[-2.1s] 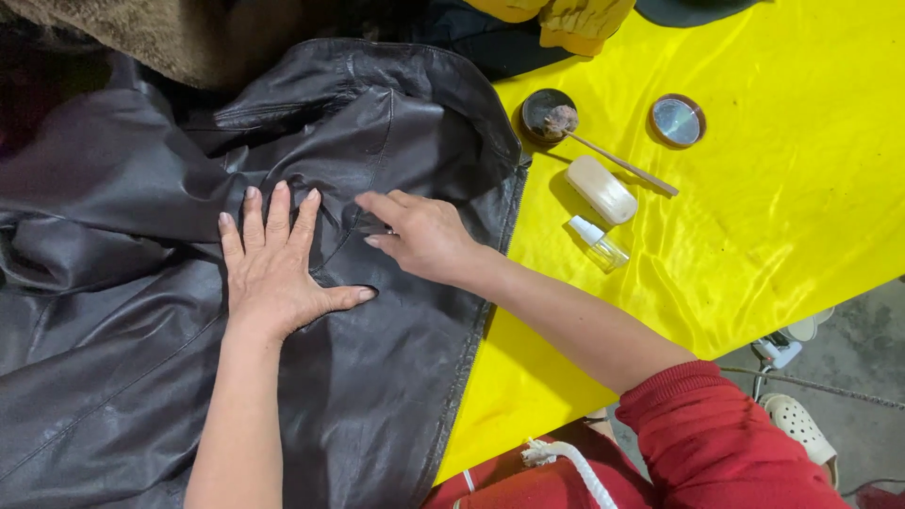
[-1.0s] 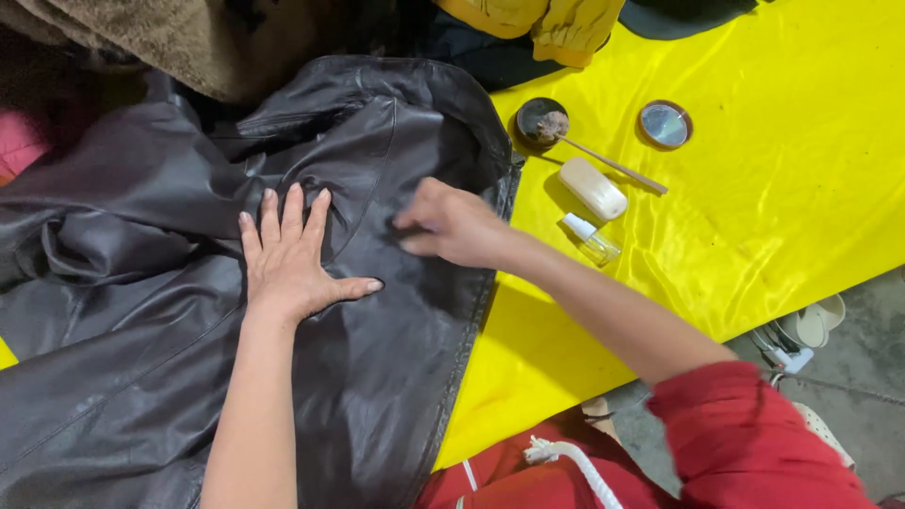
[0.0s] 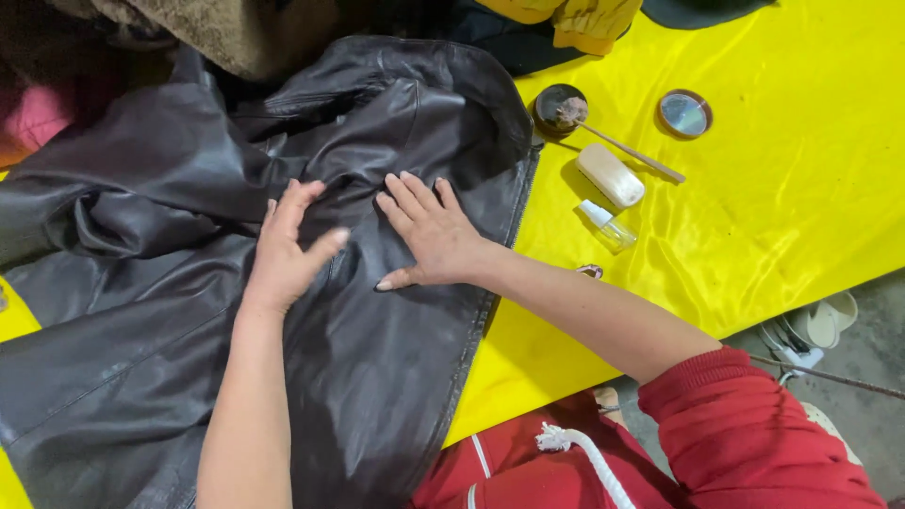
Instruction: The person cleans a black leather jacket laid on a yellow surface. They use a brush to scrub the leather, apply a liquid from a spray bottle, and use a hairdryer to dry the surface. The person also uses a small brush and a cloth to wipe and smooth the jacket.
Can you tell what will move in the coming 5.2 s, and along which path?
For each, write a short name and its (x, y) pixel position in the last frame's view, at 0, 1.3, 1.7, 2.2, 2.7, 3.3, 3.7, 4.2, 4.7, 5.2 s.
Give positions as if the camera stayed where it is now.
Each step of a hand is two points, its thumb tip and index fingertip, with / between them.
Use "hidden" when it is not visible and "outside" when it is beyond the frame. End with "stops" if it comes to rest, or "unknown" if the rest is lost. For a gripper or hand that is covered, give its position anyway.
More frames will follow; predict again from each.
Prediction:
black leather jacket: (283, 262) (293, 249) (301, 254) (300, 272) (297, 276) (296, 264) (296, 246) (308, 241) (303, 258) (295, 268)
wooden polish applicator stick with cloth tip: (621, 144) (584, 126) (606, 93) (437, 220) (469, 181) (453, 193) (630, 114) (609, 116) stops
wooden brush with black bristles: (609, 174) (609, 174) (609, 174) (609, 174) (609, 174) (609, 174) (609, 174) (609, 174) (574, 135) (391, 194)
left hand: (347, 239)/(324, 189) (323, 205)/(316, 207) (394, 265)/(351, 191) (394, 275)/(348, 194) (389, 273)/(344, 196) (391, 275)/(336, 193) (375, 228)/(331, 198) (377, 245)/(341, 197) (397, 256)/(357, 191) (401, 260)/(347, 193)
right hand: (380, 287)/(380, 200) (578, 135)/(566, 104) (592, 89)/(575, 53) (400, 235)/(361, 230) (419, 186)/(385, 175) (400, 199)/(375, 191) (577, 97)/(550, 76) (596, 141)/(588, 119) (555, 162)/(548, 113) (384, 212)/(368, 187)

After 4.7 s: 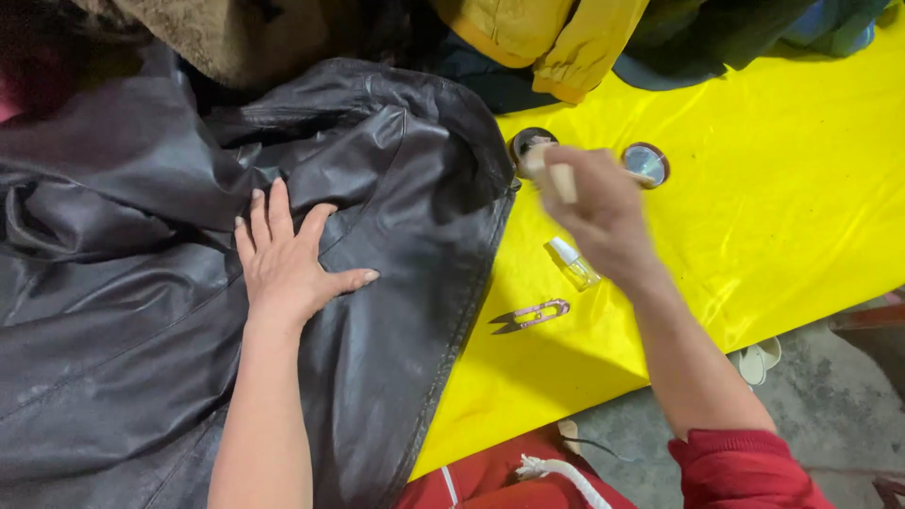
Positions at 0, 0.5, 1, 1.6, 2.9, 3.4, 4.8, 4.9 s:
wooden brush with black bristles: (557, 177) (369, 216) (373, 219) (417, 183) (363, 224) (339, 252) (421, 214) (363, 240)
left hand: (370, 280)/(332, 210) (373, 283)/(322, 211) (366, 286)/(317, 211) (359, 274)/(285, 186) (354, 290)/(310, 210) (347, 295)/(305, 212) (317, 287)/(300, 239) (323, 303)/(289, 220)
right hand: (538, 201)/(535, 154) (360, 233)/(345, 207) (374, 241)/(346, 212) (412, 171)/(407, 170) (344, 247)/(342, 183) (336, 273)/(316, 239) (405, 202)/(388, 176) (362, 256)/(346, 210)

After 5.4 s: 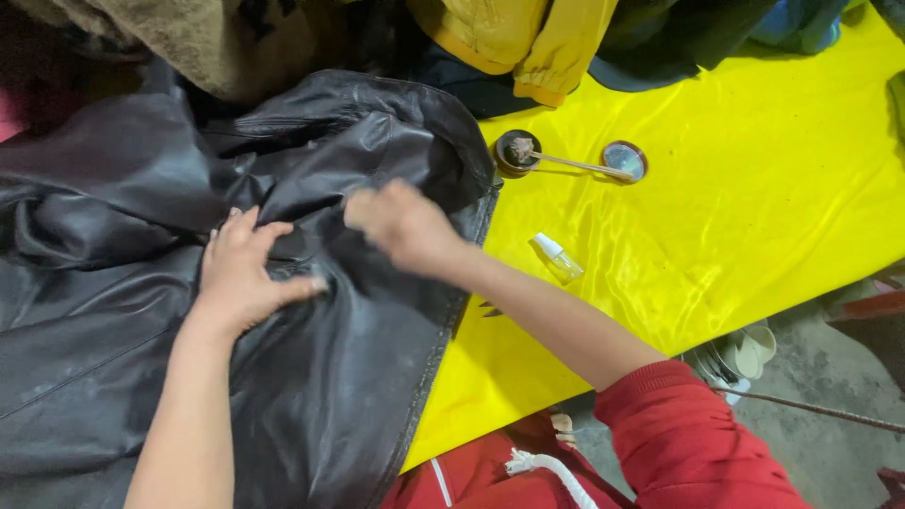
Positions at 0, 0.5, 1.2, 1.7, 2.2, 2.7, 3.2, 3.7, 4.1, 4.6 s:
black leather jacket: (247, 283) (267, 247) (274, 248) (272, 261) (254, 264) (233, 275) stops
wooden brush with black bristles: (363, 215) (414, 163) (419, 175) (556, 192) (539, 239) (539, 239) (539, 239) (539, 239) (537, 232) (546, 219)
left hand: (321, 288)/(288, 230) (379, 245)/(340, 164) (376, 239)/(345, 172) (407, 402)/(400, 317) (359, 347)/(324, 282) (317, 407)/(286, 344) (318, 404)/(289, 343) (318, 415)/(284, 347) (290, 254)/(243, 264) (269, 253)/(260, 251)
right hand: (353, 233)/(344, 218) (405, 173)/(404, 136) (417, 191)/(397, 154) (549, 208)/(541, 178) (391, 262)/(382, 214) (303, 327)/(274, 300) (332, 260)/(317, 216) (327, 284)/(302, 230) (528, 244)/(526, 206) (536, 227)/(543, 190)

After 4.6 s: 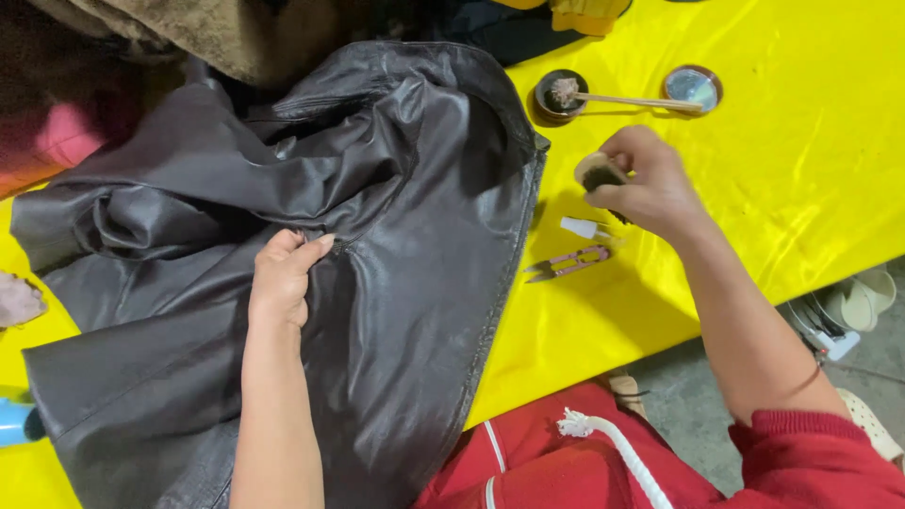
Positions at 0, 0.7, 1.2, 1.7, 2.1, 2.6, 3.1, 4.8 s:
black leather jacket: (294, 266) (277, 267) (283, 268) (289, 273) (287, 270) (292, 275) (278, 301) (308, 290)
wooden brush with black bristles: (604, 184) (363, 214) (350, 231) (350, 229) (393, 180) (339, 244) (486, 183) (628, 171)
left hand: (324, 241)/(316, 239) (330, 236)/(323, 239) (323, 240)/(319, 243) (322, 230)/(315, 241) (317, 231)/(314, 242) (321, 228)/(318, 239) (337, 240)/(315, 226) (47, 471)/(32, 472)
right hand: (593, 194)/(600, 151) (360, 236)/(345, 201) (349, 262)/(342, 248) (351, 253)/(327, 227) (390, 212)/(379, 185) (332, 270)/(320, 250) (476, 197)/(470, 164) (612, 177)/(622, 146)

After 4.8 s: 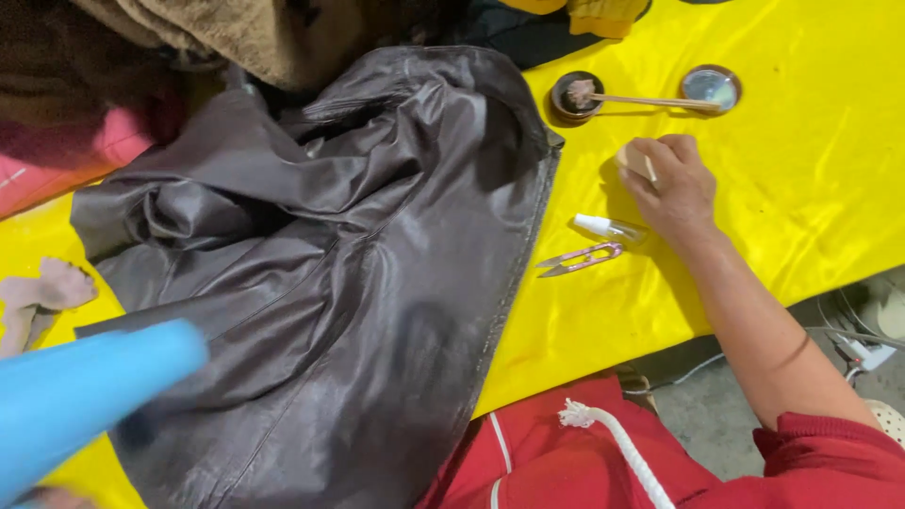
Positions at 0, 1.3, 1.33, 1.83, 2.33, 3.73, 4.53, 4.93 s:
black leather jacket: (322, 266) (322, 266) (322, 266) (322, 266) (322, 266) (322, 266) (301, 252) (300, 267)
blue hair dryer: (71, 396) (317, 221) (313, 225) (267, 304) (239, 342) hidden hidden hidden
left hand: (99, 433)/(87, 434) (329, 297)/(306, 288) (325, 300)/(304, 293) (292, 371)/(254, 360) (262, 405)/(241, 418) (172, 359)/(155, 331) (308, 294)/(289, 269) (385, 224)/(382, 191)
right hand: (625, 173)/(634, 142) (620, 173)/(633, 145) (620, 173)/(633, 146) (618, 171)/(631, 145) (620, 172)/(630, 149) (577, 127)/(582, 98) (504, 91)/(470, 85) (403, 105)/(405, 50)

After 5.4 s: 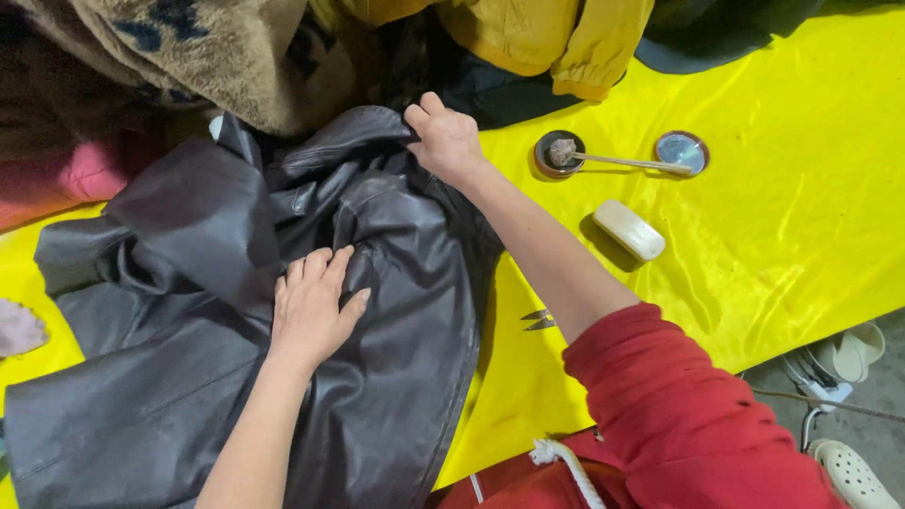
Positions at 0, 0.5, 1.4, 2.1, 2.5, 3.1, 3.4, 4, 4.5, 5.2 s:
black leather jacket: (276, 311) (278, 315) (322, 301) (330, 305) (333, 301) (320, 309) (318, 313) (311, 316) (310, 313) (321, 308)
wooden brush with black bristles: (628, 230) (628, 230) (628, 230) (624, 216) (622, 218) (609, 214) (440, 310) (396, 224) (389, 219) (591, 206)
left hand: (363, 297)/(348, 253) (336, 293)/(336, 236) (386, 348)/(344, 255) (402, 366)/(366, 276) stops
right hand: (404, 144)/(414, 126) (388, 285)/(374, 213) (474, 313)/(461, 291) (626, 229)/(611, 203) (631, 237)/(610, 210) (614, 229)/(607, 195) (459, 308)/(425, 300) (419, 250)/(386, 227) (421, 238)/(379, 221) (584, 153)/(563, 138)

